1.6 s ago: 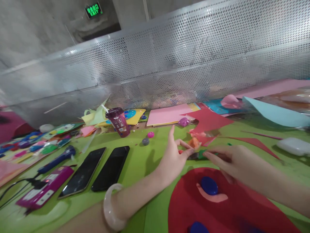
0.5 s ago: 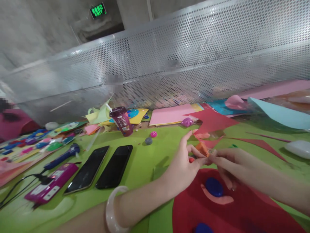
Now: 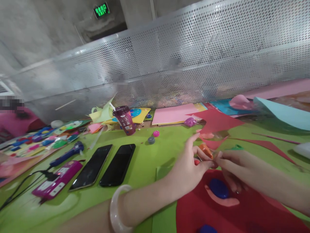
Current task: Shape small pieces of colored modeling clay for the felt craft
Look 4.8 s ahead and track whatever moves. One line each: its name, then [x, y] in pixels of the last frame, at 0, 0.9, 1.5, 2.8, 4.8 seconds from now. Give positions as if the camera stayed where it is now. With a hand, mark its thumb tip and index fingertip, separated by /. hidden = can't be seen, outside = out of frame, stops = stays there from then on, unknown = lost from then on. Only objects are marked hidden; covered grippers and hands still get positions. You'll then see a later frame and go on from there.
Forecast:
left hand: [219, 162]/[201, 134] [219, 167]/[208, 135] [216, 165]/[209, 136] [218, 162]/[205, 138] [214, 164]/[207, 134]

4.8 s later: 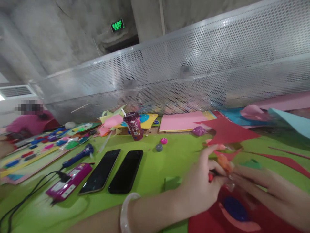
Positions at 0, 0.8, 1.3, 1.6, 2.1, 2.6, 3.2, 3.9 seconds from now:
orange clay in a clear bag: [223, 162] [228, 163] [225, 167] [222, 164] [224, 166] [221, 169] [234, 178] [240, 157]
small piece of red clay: [211, 177] [209, 177] [212, 181] [209, 177] [209, 179] [199, 166] hidden hidden
left hand: [230, 181]/[221, 146] [229, 177]/[214, 146] [233, 182]/[220, 147] [232, 177]/[214, 143] [230, 174]/[211, 144] [212, 158]/[197, 137] [216, 163]/[206, 137] [211, 158]/[201, 135]
right hand: [233, 173]/[233, 191] [244, 189]/[242, 192] [241, 187]/[239, 192] [239, 183]/[232, 188] [238, 183]/[239, 190] [243, 177]/[238, 176] [242, 171]/[235, 177] [251, 144]/[249, 150]

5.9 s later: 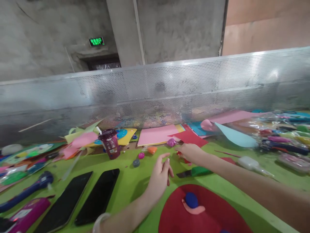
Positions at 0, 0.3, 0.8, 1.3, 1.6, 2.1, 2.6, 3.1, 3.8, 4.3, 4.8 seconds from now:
large red paper offcut: [191, 137] [191, 138] [197, 121] [231, 111] [222, 118] stops
small piece of red clay: hidden hidden hidden hidden hidden [167, 169] [175, 169] [180, 170] [180, 169] [181, 165] [181, 165]
left hand: [169, 158]/[169, 154] [169, 158]/[170, 155] [171, 160]/[173, 158] [173, 160]/[173, 158] [172, 159]/[173, 158] [167, 152]/[172, 158] [175, 159]/[175, 152] [181, 167]/[173, 152] [182, 167]/[170, 151] [178, 164]/[172, 155] [181, 166]/[174, 154]

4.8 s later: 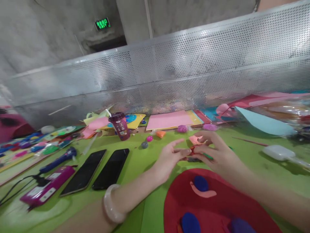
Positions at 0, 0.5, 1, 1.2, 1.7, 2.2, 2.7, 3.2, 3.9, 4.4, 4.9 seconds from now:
small piece of red clay: [192, 150] [191, 155] [194, 147] [192, 146] [191, 153] [195, 152] [192, 151] [192, 154] [194, 158] [192, 156] [192, 154]
left hand: [192, 151]/[185, 140] [192, 154]/[185, 141] [192, 150]/[188, 140] [188, 147]/[186, 138] [193, 156]/[186, 139] [194, 155]/[184, 138] [191, 151]/[182, 138] [193, 153]/[187, 141] [195, 156]/[189, 144] [193, 154]/[187, 143] [193, 150]/[190, 142]
right hand: [197, 152]/[195, 156] [195, 154]/[188, 158] [204, 139]/[200, 141] [201, 143]/[197, 146] [194, 153]/[189, 156] [203, 138]/[201, 139] [193, 153]/[189, 150] [195, 153]/[188, 150] [193, 159]/[192, 158] [195, 157]/[191, 159] [197, 156]/[193, 158]

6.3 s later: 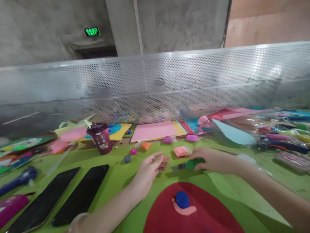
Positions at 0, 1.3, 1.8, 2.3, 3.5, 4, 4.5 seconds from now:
peach clay in a clear bag: [181, 151] [176, 151] [168, 171] [167, 177] [184, 144] stops
left hand: [163, 156]/[164, 152] [162, 156]/[160, 149] [157, 152]/[158, 146] [161, 155]/[163, 149] [158, 151]/[158, 151] [161, 153]/[162, 154] [165, 159]/[166, 154]

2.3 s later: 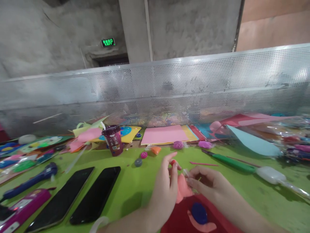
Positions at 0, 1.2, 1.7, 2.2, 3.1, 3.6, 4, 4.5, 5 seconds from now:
peach clay in a clear bag: [184, 186] [198, 152] stops
small piece of red clay: [173, 162] hidden hidden hidden [179, 167] [181, 169] [184, 164] [183, 166] [183, 168]
thin pink stick: [203, 164] [203, 164] [203, 164] [198, 167] hidden hidden hidden [193, 168] [192, 170]
left hand: [175, 162]/[176, 155] [170, 157]/[169, 157] [173, 160]/[174, 161] [178, 166]/[178, 161] [180, 169]/[178, 155] [182, 169]/[179, 155] [180, 168]/[175, 156] [182, 167]/[180, 162] [183, 169]/[182, 162]
right hand: [187, 176]/[187, 182] [207, 143]/[205, 148] [200, 162]/[200, 167] [208, 166]/[198, 164] [199, 180]/[188, 173] [210, 185]/[190, 174] [202, 176]/[194, 174] [200, 172]/[191, 171] [200, 175]/[191, 175]

